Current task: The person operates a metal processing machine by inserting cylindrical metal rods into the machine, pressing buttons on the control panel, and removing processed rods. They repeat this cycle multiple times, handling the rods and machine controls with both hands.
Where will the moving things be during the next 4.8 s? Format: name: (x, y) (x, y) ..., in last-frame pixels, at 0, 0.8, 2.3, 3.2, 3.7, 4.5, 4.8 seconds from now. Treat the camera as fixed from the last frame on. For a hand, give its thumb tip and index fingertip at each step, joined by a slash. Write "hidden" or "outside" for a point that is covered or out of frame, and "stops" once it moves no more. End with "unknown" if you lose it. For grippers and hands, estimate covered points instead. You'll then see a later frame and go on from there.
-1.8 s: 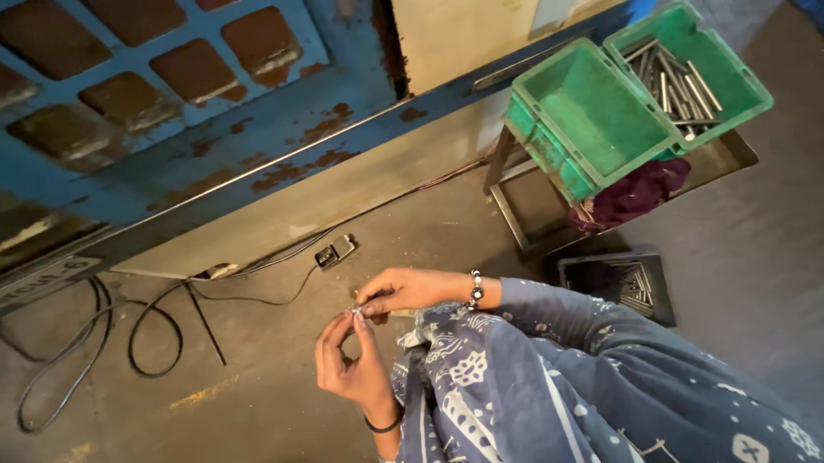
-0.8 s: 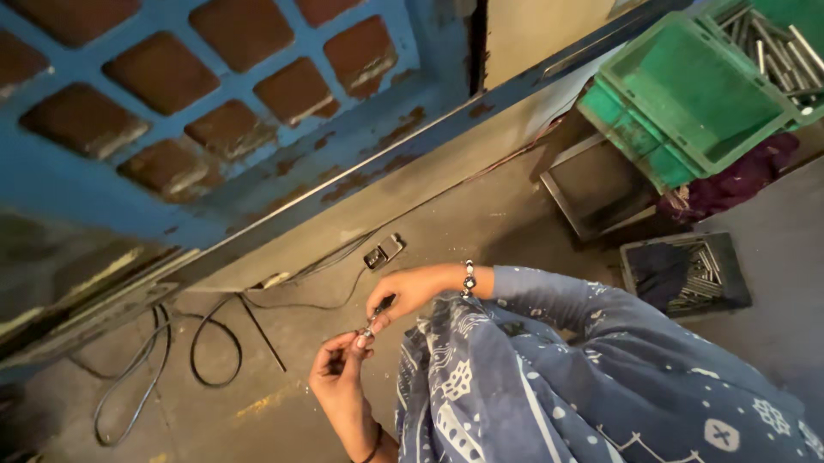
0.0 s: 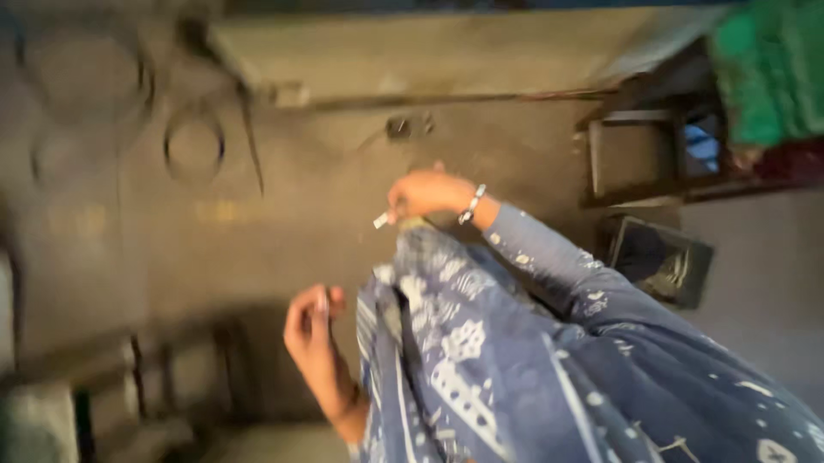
steel rod: (385, 219) (128, 273) outside outside outside outside outside
left hand: (322, 299)/(324, 291) (178, 364)/(174, 359) unknown
right hand: (397, 220)/(401, 213) (127, 277)/(147, 281) outside outside outside outside outside

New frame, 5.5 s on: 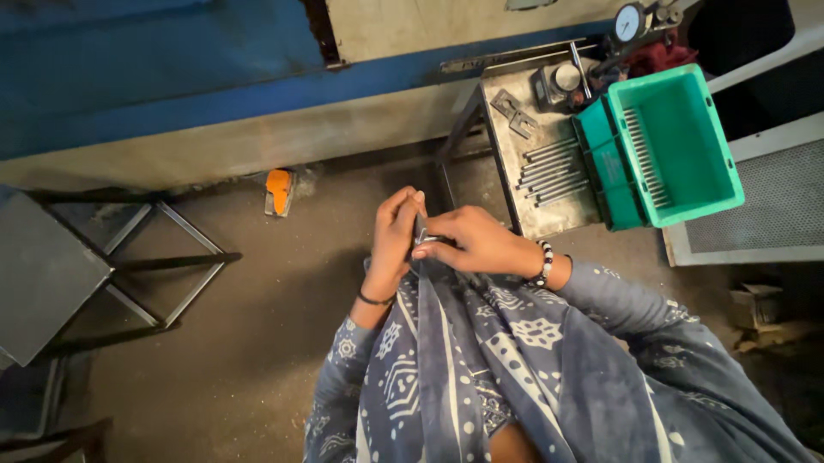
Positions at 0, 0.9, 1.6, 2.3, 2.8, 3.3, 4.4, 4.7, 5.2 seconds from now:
steel rod: (431, 239) (468, 215) (480, 254) (465, 242) (455, 261) (463, 225) (461, 243) (461, 246) (455, 256)
flat metal snap gauge: (418, 229) (446, 212) (455, 256) (446, 246) (447, 248) (436, 228) (447, 248) stops
left hand: (418, 194)/(418, 215) (445, 171)/(453, 183) (473, 216)/(459, 225) (462, 205)/(457, 215) (456, 199)/(447, 224) (424, 189)/(436, 205) (447, 205)/(452, 218) (459, 211)/(460, 221) (451, 212)/(450, 227)
right hand: (422, 255)/(430, 246) (465, 220)/(469, 214) (478, 260)/(489, 239) (470, 252)/(464, 230) (444, 273)/(451, 266) (465, 229)/(460, 229) (467, 250)/(467, 244) (469, 253)/(472, 248) (454, 267)/(458, 260)

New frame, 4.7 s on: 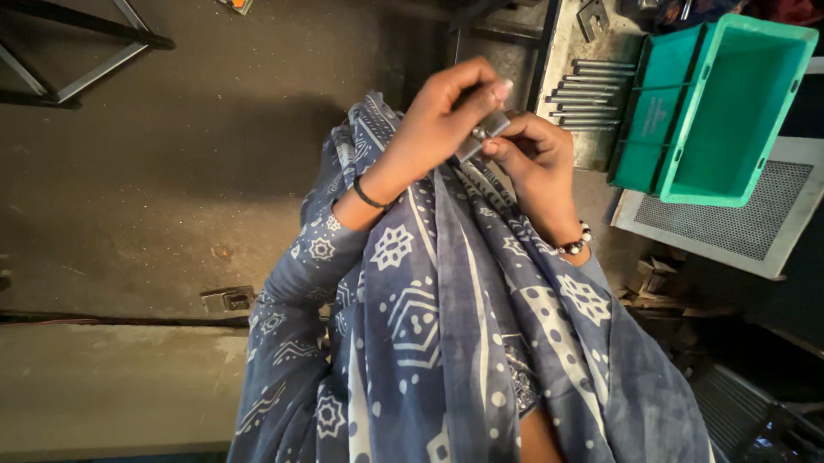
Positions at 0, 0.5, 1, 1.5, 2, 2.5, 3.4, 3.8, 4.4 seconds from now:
steel rod: (480, 134) (465, 143) (561, 149) (571, 99) (498, 43) outside outside hidden hidden
flat metal snap gauge: (482, 135) (472, 133) (506, 72) (570, 24) (592, 14) stops
left hand: (505, 88)/(496, 102) (488, 86)/(476, 106) (501, 48)/(495, 53) (555, 24)/(555, 11) outside outside unknown
right hand: (486, 146)/(491, 141) (460, 156)/(466, 148) (542, 151)/(546, 155) (578, 118)/(571, 106) (507, 60)/(514, 55) outside outside outside outside

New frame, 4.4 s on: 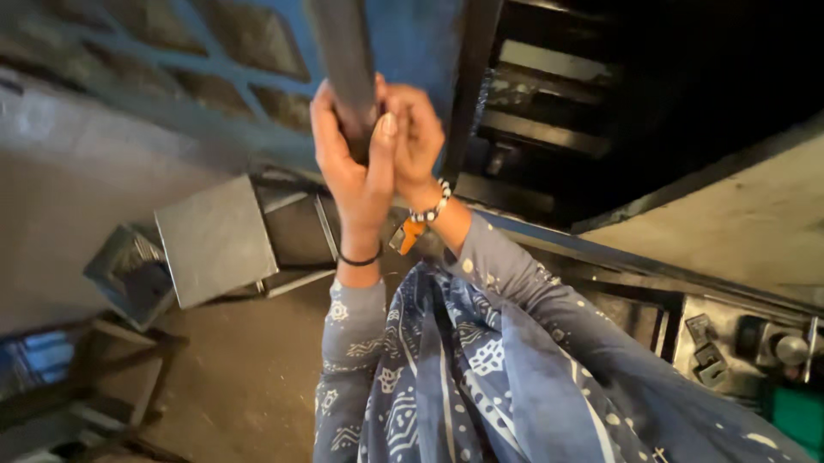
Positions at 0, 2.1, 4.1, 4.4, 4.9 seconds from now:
steel rod: hidden (696, 189) (647, 361) (667, 347) (693, 343)
blue sliding machine door with windows and bar handle: (225, 64) (361, 129) (336, 146) (347, 140) (356, 144)
left hand: (380, 127)/(342, 94) (709, 100)/(672, 89) (718, 367)/(692, 243) (729, 343)/(702, 211) (761, 327)/(728, 208)
right hand: (396, 104)/(387, 98) (669, 234)/(642, 161) (617, 307)/(622, 257) (648, 302)/(644, 250) (663, 304)/(697, 242)

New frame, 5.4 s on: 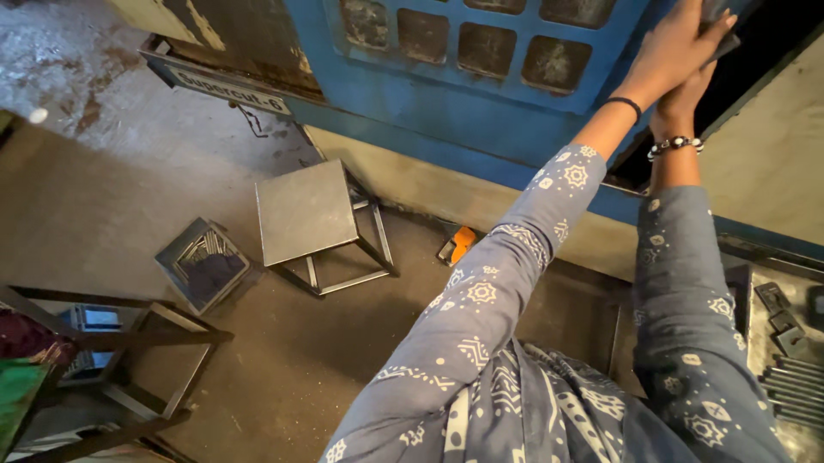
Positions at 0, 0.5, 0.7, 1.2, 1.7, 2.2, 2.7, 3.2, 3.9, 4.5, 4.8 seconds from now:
steel rod: (726, 46) (735, 52) (736, 54) (728, 51) (703, 42) (697, 38) (681, 32) (697, 41) (716, 52) (746, 41) (729, 40)
blue sliding machine door with windows and bar handle: (466, 36) (478, 37) (477, 43) (470, 44) (451, 12) (449, 2) outside outside outside outside outside
left hand: outside outside outside outside outside outside outside outside (728, 5)/outside outside outside
right hand: (696, 4)/outside (701, 13)/outside (706, 16)/outside (696, 12)/outside outside outside outside outside (692, 28)/outside (724, 30)/outside (705, 41)/outside

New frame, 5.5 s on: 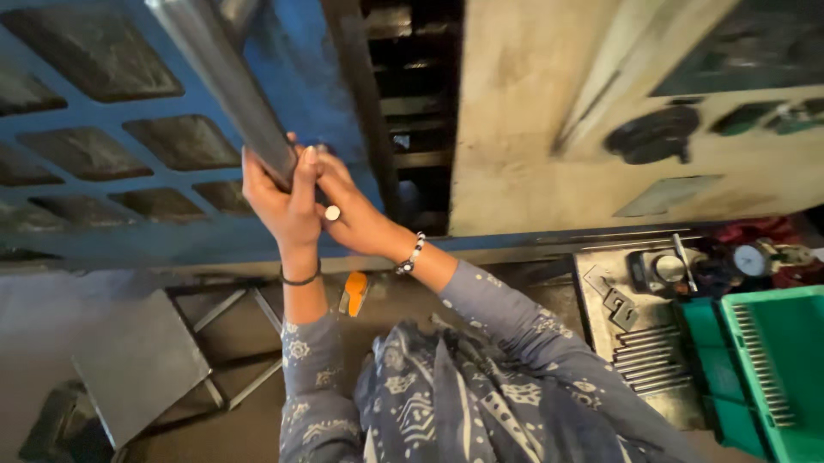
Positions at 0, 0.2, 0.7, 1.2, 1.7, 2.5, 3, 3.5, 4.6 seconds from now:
steel rod: (331, 213) (308, 218) (197, 228) (257, 232) (270, 242) (240, 87) (233, 75) (211, 56) (200, 49)
blue sliding machine door with windows and bar handle: (129, 148) (111, 151) outside outside outside outside outside outside hidden
steel rod: hidden hidden hidden hidden hidden (213, 49) (219, 53) (221, 84) (198, 75)
left hand: (309, 152)/(285, 141) (283, 154)/(260, 142) (154, 170)/(136, 151) (40, 182)/(23, 179) outside outside outside outside outside
right hand: (311, 206)/(300, 156) (293, 211)/(276, 156) (175, 217)/(158, 162) (236, 220)/(238, 215) (259, 214)/(254, 228) (232, 34)/(232, 38) (247, 36)/(232, 48) (186, 35)/(219, 32) (181, 84)/(216, 46)

